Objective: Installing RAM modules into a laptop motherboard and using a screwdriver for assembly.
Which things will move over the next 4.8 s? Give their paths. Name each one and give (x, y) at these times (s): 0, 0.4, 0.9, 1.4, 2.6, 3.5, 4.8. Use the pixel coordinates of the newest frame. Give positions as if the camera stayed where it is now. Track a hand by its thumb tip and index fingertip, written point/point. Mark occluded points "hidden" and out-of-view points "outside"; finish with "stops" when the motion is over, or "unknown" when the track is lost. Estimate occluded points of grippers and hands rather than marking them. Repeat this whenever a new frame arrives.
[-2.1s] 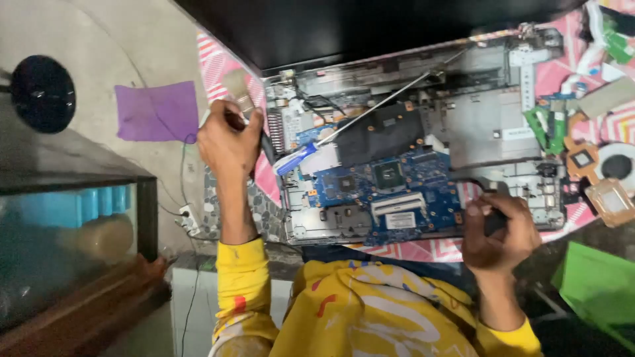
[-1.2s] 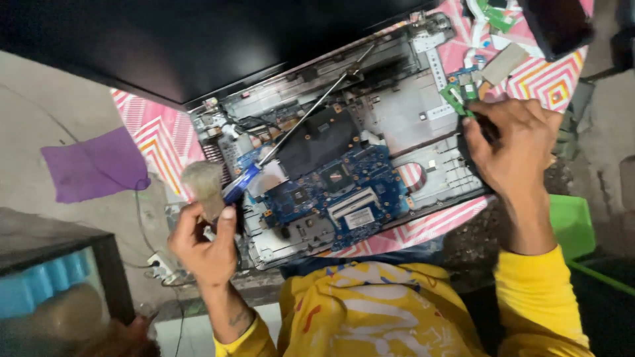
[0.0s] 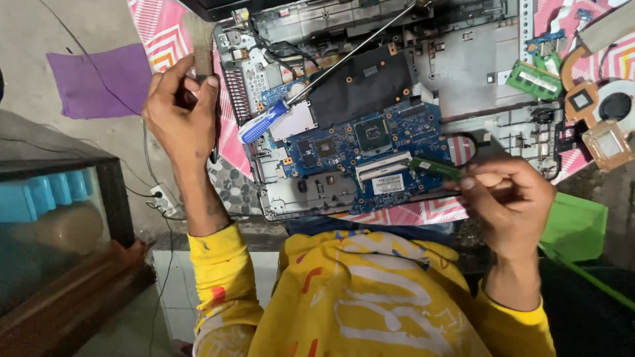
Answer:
paintbrush with dark handle: (206, 79) (210, 78) (208, 95) stops
narrow green connector board: (439, 170) (451, 144) (471, 56) stops
green RAM module with white label: (535, 82) (535, 82) (528, 82) (526, 83) (371, 176) (368, 171) (382, 178)
left hand: (211, 81)/(190, 56) (205, 77)/(192, 59) (201, 77)/(192, 65) (202, 80)/(192, 68) (352, 173)/(355, 147) (360, 182)/(361, 163) (358, 180)/(359, 171)
right hand: (468, 180)/(477, 172) (475, 165)/(487, 157) (543, 94)/(559, 69) (523, 89)/(544, 81) (375, 202)/(380, 168) (379, 173)/(382, 175) (410, 172)/(392, 167)

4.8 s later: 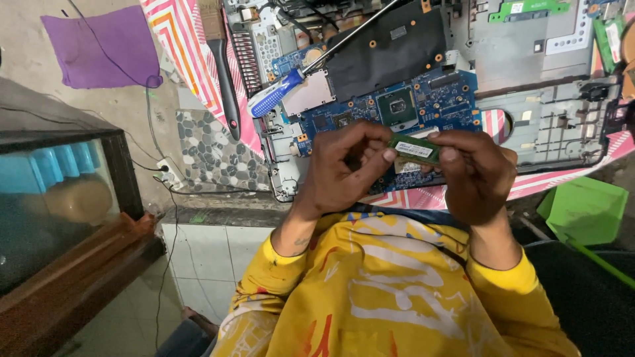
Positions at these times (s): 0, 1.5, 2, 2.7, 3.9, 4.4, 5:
left hand: (389, 152)/(391, 142) (391, 177)/(389, 168) (390, 172)/(387, 163) (389, 170)/(385, 161) (388, 168)/(386, 142) (388, 169)/(383, 148) (391, 168)/(390, 146)
right hand: (448, 144)/(426, 139) (437, 166)/(443, 171) (435, 163)/(439, 166) (434, 156)/(437, 153) (431, 162)/(422, 126) (429, 162)/(423, 124) (433, 166)/(433, 139)

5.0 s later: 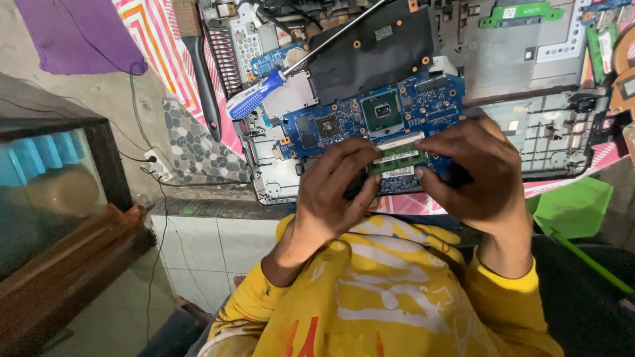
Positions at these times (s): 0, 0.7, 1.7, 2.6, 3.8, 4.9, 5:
left hand: (378, 176)/(377, 155) (382, 181)/(375, 153) (381, 189)/(375, 154) stops
right hand: (422, 174)/(422, 147) (416, 164)/(416, 164) (419, 182)/(429, 178) stops

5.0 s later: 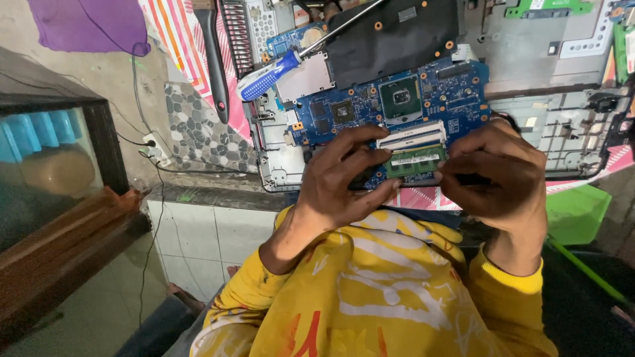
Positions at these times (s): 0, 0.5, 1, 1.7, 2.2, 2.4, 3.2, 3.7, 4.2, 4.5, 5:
left hand: (397, 182)/(387, 157) (377, 170)/(387, 160) (378, 173)/(380, 168) (380, 168)/(383, 153) (379, 170)/(383, 152) (392, 179)/(387, 145) (389, 170)/(396, 137) (392, 171)/(402, 129) (405, 163)/(399, 128) stops
right hand: (440, 177)/(444, 170) (439, 170)/(448, 166) (438, 173)/(448, 170) (438, 173)/(446, 169) (435, 171)/(443, 166) (436, 169)/(442, 165) (421, 178)/(424, 125) (426, 169)/(423, 126) (427, 172)/(422, 126) (429, 158)/(422, 127) (441, 167)/(429, 125)

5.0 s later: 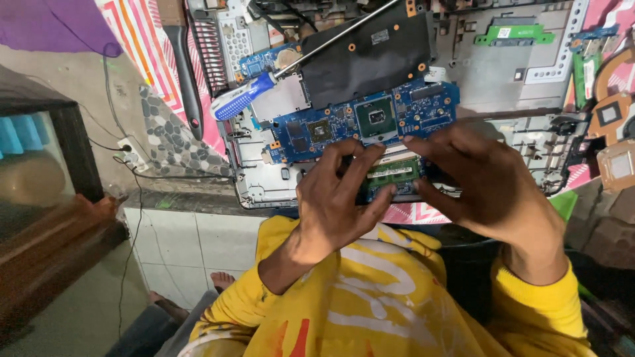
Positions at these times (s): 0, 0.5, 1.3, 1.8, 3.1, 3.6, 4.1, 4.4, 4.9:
clear-handled screwdriver: hidden hidden hidden hidden outside outside (434, 235) (567, 291) (513, 257)
left hand: (389, 180)/(379, 147) (386, 178)/(377, 147) (384, 187)/(388, 164) (390, 189)/(405, 166) outside outside (448, 286)/(481, 230) (410, 202)/(418, 179) (405, 191)/(413, 173)
right hand: (420, 184)/(409, 145) (418, 174)/(400, 144) (436, 174)/(434, 152) (430, 169)/(423, 169) (475, 153)/(484, 155) (483, 168)/(489, 163) (366, 275)/(359, 267) (480, 200)/(483, 197) (447, 190)/(446, 188)

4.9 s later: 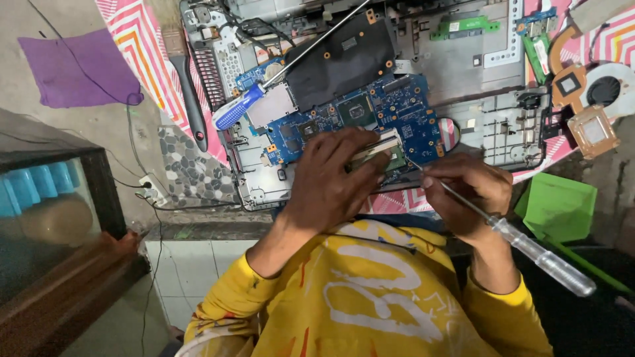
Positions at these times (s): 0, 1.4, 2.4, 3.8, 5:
clear-handled screwdriver: (499, 225) (473, 224) (477, 221) (464, 228) (454, 224)
left hand: (384, 174)/(390, 157) (377, 168)/(390, 154) (375, 182)/(383, 150) (358, 173)/(351, 142) (368, 168)/(367, 134)
right hand: (428, 172)/(427, 170) (408, 169)/(412, 174) (414, 174)/(416, 172) (398, 179)/(396, 183) (418, 188)/(402, 169)

